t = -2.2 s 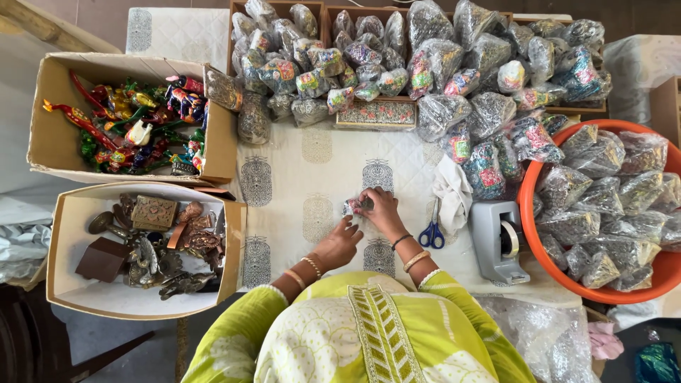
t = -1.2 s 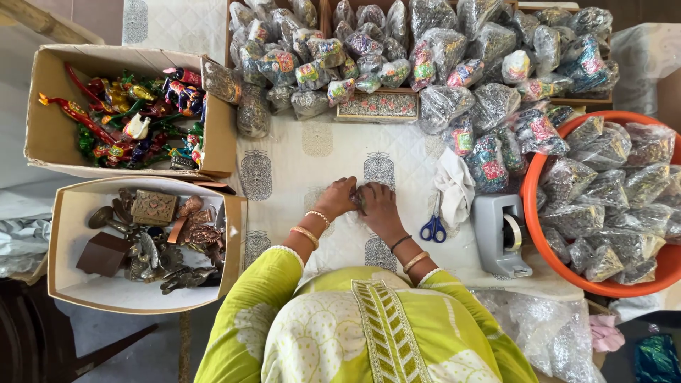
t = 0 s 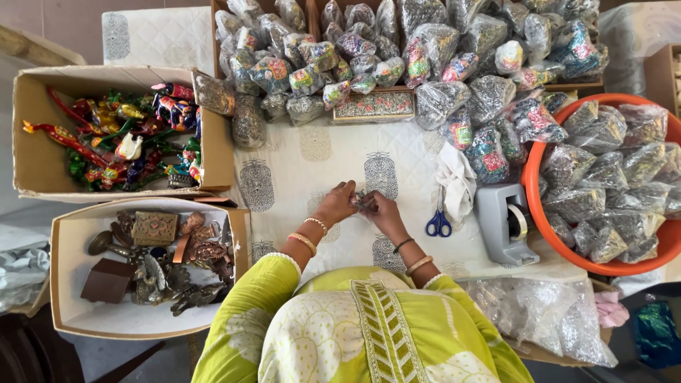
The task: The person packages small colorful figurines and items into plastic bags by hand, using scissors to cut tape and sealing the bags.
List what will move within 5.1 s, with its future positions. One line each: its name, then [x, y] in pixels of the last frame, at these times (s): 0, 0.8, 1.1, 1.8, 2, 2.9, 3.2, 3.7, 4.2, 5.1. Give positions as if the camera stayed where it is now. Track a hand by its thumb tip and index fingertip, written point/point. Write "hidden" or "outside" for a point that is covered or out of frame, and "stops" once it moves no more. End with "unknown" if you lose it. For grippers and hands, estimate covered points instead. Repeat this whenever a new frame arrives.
right hand: [360, 209]/[365, 200] [368, 223]/[370, 212] [359, 213]/[361, 207] [366, 208]/[371, 196] [372, 188]/[372, 174] [364, 206]/[359, 199] [360, 225]/[367, 198] [362, 201]/[367, 193] [363, 201]/[367, 196] [359, 203]/[362, 198]

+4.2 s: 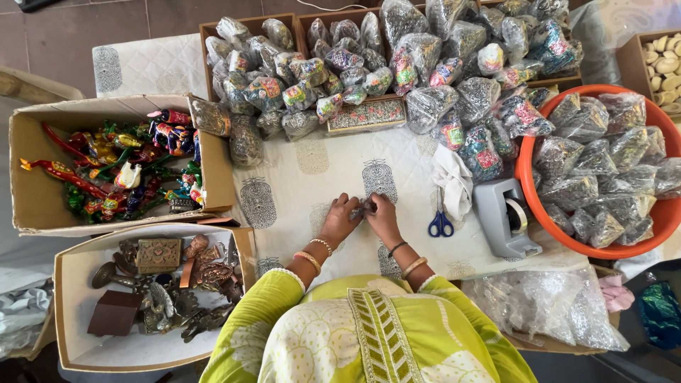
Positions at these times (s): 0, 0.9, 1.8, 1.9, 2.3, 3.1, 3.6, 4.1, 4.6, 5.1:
small bubble-wrapped colorful figurine: [362, 209] [358, 210] [359, 207] [359, 208] [359, 207] [355, 209] [362, 209] [357, 191] [362, 187] [366, 188]
left hand: [360, 218]/[358, 205] [360, 217]/[354, 201] [361, 219]/[357, 205] [361, 216]/[355, 205] [357, 211]/[356, 204] [356, 216]/[356, 201] [360, 221]/[357, 211] [358, 203]/[355, 192] [360, 199]/[361, 191] [363, 199]/[363, 190]
right hand: [366, 209]/[369, 203] [362, 211]/[365, 206] [362, 211]/[365, 199] [361, 211]/[365, 199] [359, 214]/[366, 202] [358, 209]/[361, 201] [379, 209]/[376, 201] [468, 225]/[472, 221] [557, 237]/[556, 234] [534, 243]/[540, 240]

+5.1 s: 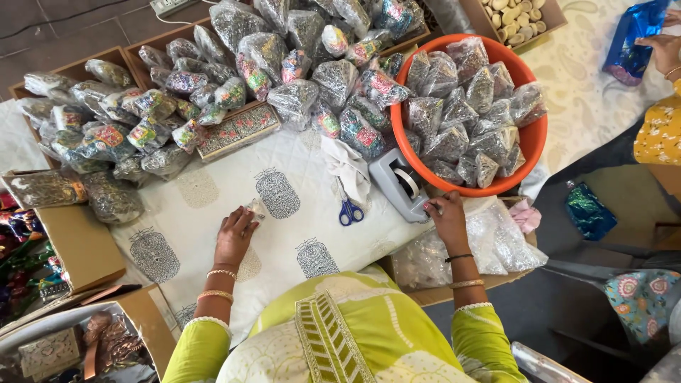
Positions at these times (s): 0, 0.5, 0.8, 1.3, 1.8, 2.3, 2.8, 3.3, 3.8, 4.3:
left hand: [255, 223]/[252, 213] [255, 224]/[251, 212] [253, 227]/[248, 213] [252, 228]/[248, 214] [252, 230]/[248, 216] [252, 232]/[246, 218] [253, 231]/[242, 219] [253, 231]/[245, 216] [251, 230]/[245, 216] [249, 226]/[236, 216]
right hand: [426, 206]/[430, 201] [435, 207]/[436, 206] [440, 213]/[445, 204] [429, 212]/[428, 214] [331, 224]/[333, 222] [250, 213]/[252, 210] [252, 213]/[258, 204] [252, 214]/[257, 207] [257, 218]/[259, 206] [252, 227]/[249, 208]

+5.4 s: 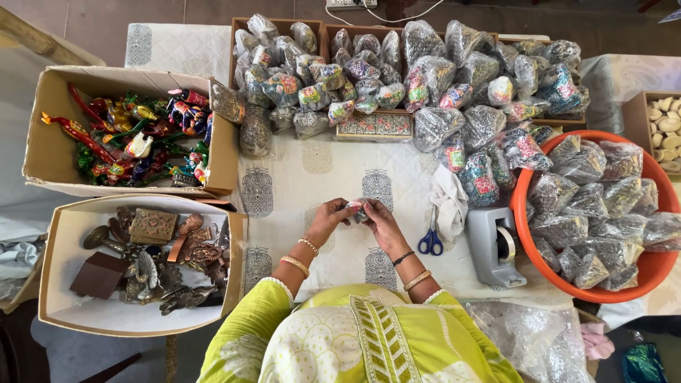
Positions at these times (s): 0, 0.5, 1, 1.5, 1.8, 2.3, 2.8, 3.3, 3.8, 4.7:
small bubble-wrapped colorful figurine: [358, 210] [359, 211] [361, 210] [358, 209] [354, 205] [302, 161] [338, 150] [357, 133] stops
left hand: [353, 209]/[354, 210] [352, 205]/[355, 210] [358, 210]/[353, 209] [358, 212]/[353, 205] [357, 211]/[349, 202] [305, 165]/[296, 155] [345, 153]/[338, 142] [362, 136]/[356, 121] stops
right hand: [368, 203]/[362, 201] [361, 219]/[364, 200] [363, 217]/[367, 203] [378, 207]/[373, 209] [379, 208]/[372, 210] [372, 228]/[375, 218] stops

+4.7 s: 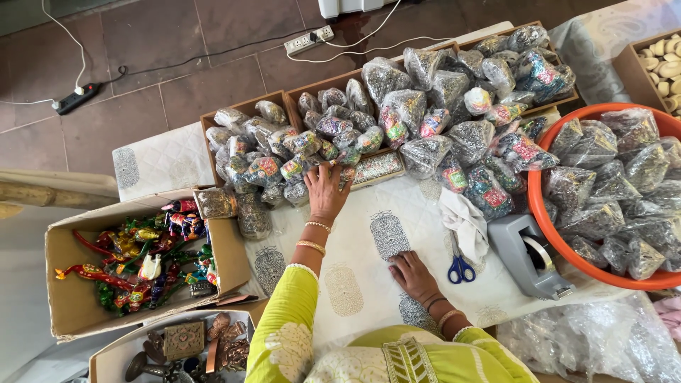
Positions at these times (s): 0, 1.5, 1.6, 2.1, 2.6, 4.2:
left hand: [351, 181]/[338, 167] [342, 308]/[340, 305] [317, 300]/[316, 297] [157, 270]/[156, 266] [185, 257]/[179, 255] [224, 256]/[221, 256]
right hand: [391, 269]/[392, 259] [389, 264]/[389, 254] [387, 264]/[387, 254] [386, 266]/[385, 256] [385, 268]/[385, 258] [507, 350]/[505, 346]

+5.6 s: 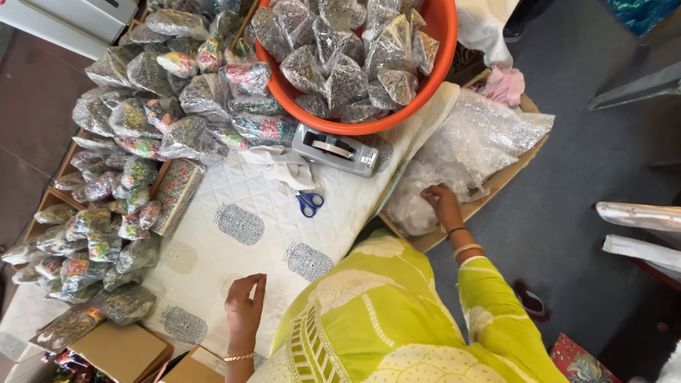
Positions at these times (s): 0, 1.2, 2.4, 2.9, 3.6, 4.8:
small clear bubble wrap piece: [422, 191] [398, 214] [286, 216] [270, 224] [260, 243] [254, 243]
left hand: [264, 278]/[262, 277] [390, 217]/[390, 210] [273, 211]/[279, 207] [257, 227]/[258, 227] [262, 242]/[245, 226] [256, 247]/[243, 231]
right hand: [422, 197]/[425, 190] [391, 223]/[395, 206] [403, 227]/[404, 202] [393, 211]/[398, 190] [414, 211]/[408, 203] [430, 195]/[430, 180]

